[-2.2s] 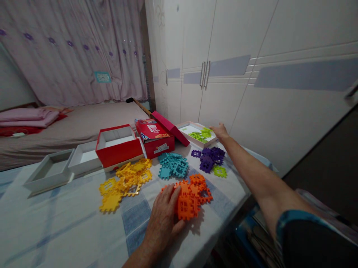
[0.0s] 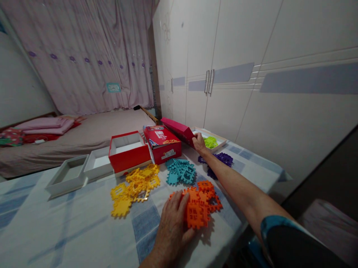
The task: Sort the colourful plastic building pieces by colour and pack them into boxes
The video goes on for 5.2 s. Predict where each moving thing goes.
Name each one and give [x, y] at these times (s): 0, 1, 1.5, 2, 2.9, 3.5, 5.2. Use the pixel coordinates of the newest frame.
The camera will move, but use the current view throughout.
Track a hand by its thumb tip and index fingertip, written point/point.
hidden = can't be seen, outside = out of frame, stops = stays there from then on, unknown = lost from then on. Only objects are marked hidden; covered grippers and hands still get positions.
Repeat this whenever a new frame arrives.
crimson box lid with flower outline: [179, 130] [205, 133] [204, 135] [203, 136] [212, 138] stops
red printed shoebox with hinged lid: [163, 144] [163, 144] [163, 144] [163, 144] [160, 142] [172, 140] [181, 141]
right hand: [194, 138]/[194, 136] [219, 130]/[220, 129] unknown

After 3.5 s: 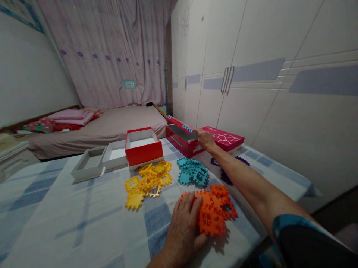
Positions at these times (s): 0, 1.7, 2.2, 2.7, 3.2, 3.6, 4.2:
red printed shoebox with hinged lid: [185, 138] [194, 141] stops
bunch of purple building pieces: [231, 170] [231, 170] [230, 170] [228, 168] [230, 166] [232, 146] [189, 139]
right hand: [197, 134]/[194, 131] [221, 142]/[220, 142] [229, 157]/[234, 151] [221, 170]/[227, 160] [229, 166]/[227, 159] [233, 140]/[234, 137] [209, 128]/[209, 127]

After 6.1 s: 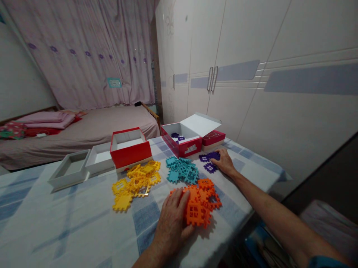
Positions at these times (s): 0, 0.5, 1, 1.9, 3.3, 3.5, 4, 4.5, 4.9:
bunch of purple building pieces: [214, 156] [197, 125] hidden hidden hidden hidden hidden hidden hidden
small bunch of purple building pieces: [210, 166] [210, 166] [210, 166] [210, 154] [226, 172] [226, 171] [211, 162] [208, 163] [204, 141]
right hand: [213, 158]/[215, 153] [194, 124]/[199, 121] [206, 152]/[211, 149] [210, 151]/[209, 151] [223, 170]/[226, 164] [224, 170]/[227, 162] [210, 162]/[207, 153] [206, 165]/[205, 162] [201, 140]/[203, 140]

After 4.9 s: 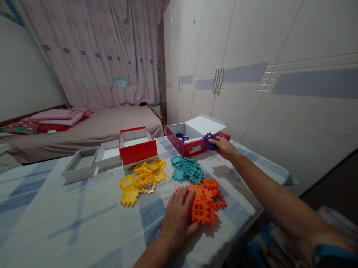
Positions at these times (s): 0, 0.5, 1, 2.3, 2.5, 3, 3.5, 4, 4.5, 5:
red open box with white interior: [138, 145] [138, 145] [138, 145] [138, 145] [138, 145] [138, 145] [138, 145] [138, 145] [136, 146] [136, 136]
right hand: [206, 140]/[208, 141] [212, 126]/[217, 125] unknown

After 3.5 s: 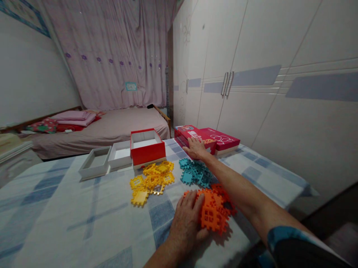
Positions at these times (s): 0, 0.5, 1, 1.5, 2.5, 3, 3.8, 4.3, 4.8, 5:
red open box with white interior: [147, 147] [147, 147] [147, 147] [147, 138] [270, 174] [258, 168] [265, 172] stops
bunch of orange building pieces: [218, 206] [218, 206] [218, 206] [218, 206] [218, 206] [218, 206] [216, 206] [213, 210] [220, 205] [225, 201]
bunch of orange building pieces: [209, 215] [209, 215] [209, 215] [209, 215] [209, 215] [209, 215] [206, 215] [203, 214] [202, 211] [205, 213]
left hand: [208, 231]/[204, 197] [208, 231]/[204, 196] [213, 232]/[205, 195] [213, 233]/[205, 196] [203, 225]/[202, 197] [203, 226]/[203, 196] [208, 229]/[204, 197] [204, 225]/[198, 195] [204, 220]/[199, 194] [200, 218]/[199, 193]
right hand: [183, 147]/[187, 139] [189, 151]/[184, 148] [154, 157]/[149, 145] [160, 145]/[158, 142] [311, 191]/[310, 192] [301, 182]/[296, 182] [215, 223]/[216, 185] [213, 217]/[209, 194] [219, 195]/[222, 198] [225, 191]/[228, 194]

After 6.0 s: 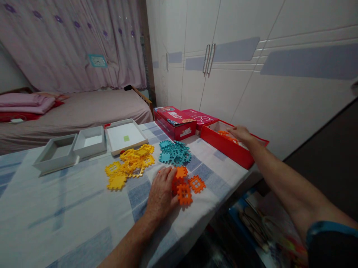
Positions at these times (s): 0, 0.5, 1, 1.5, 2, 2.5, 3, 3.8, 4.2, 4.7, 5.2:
bunch of orange building pieces: [183, 186] [182, 185] [181, 184] [178, 180] [176, 174] [177, 174] [196, 155] [246, 147] stops
shallow white lid with green sticker: [126, 136] [126, 136] [126, 136] [126, 136] [126, 136] [126, 136] [126, 136] [126, 136] [126, 136] [123, 136] [120, 125]
left hand: [179, 192]/[177, 171] [180, 192]/[178, 170] [176, 188]/[176, 169] [169, 181]/[170, 168] [174, 178]/[174, 169] [167, 171]/[174, 170] [161, 167]/[171, 166] [163, 167]/[176, 172] [164, 167]/[176, 174] stops

